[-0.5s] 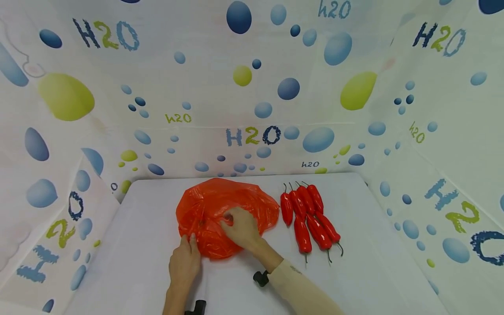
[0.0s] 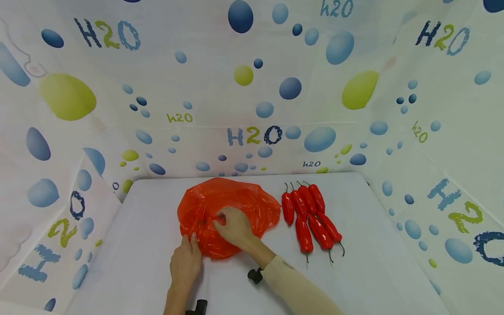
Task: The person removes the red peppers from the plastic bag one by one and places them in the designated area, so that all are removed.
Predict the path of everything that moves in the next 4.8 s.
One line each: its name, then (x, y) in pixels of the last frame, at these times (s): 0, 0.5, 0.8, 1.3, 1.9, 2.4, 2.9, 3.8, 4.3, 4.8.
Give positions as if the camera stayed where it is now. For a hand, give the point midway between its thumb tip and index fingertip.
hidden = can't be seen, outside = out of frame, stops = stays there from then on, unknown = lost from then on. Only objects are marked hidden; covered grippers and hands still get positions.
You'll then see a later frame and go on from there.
right hand: (209, 219) (203, 220) (199, 218) (195, 218) (195, 219) (198, 217) (200, 216) (206, 211) (210, 214) (215, 217)

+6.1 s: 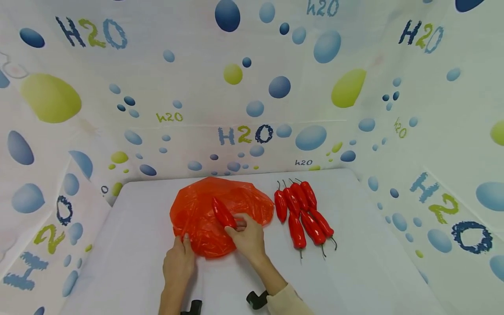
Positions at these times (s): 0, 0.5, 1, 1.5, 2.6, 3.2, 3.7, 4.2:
red pepper: (224, 214) (236, 211) (248, 210) (258, 212) (285, 224) (290, 227) stops
left hand: (180, 242) (182, 237) (182, 233) (182, 232) (184, 237) stops
right hand: (223, 221) (235, 218) (247, 218) (256, 220) (283, 233) (288, 235) stops

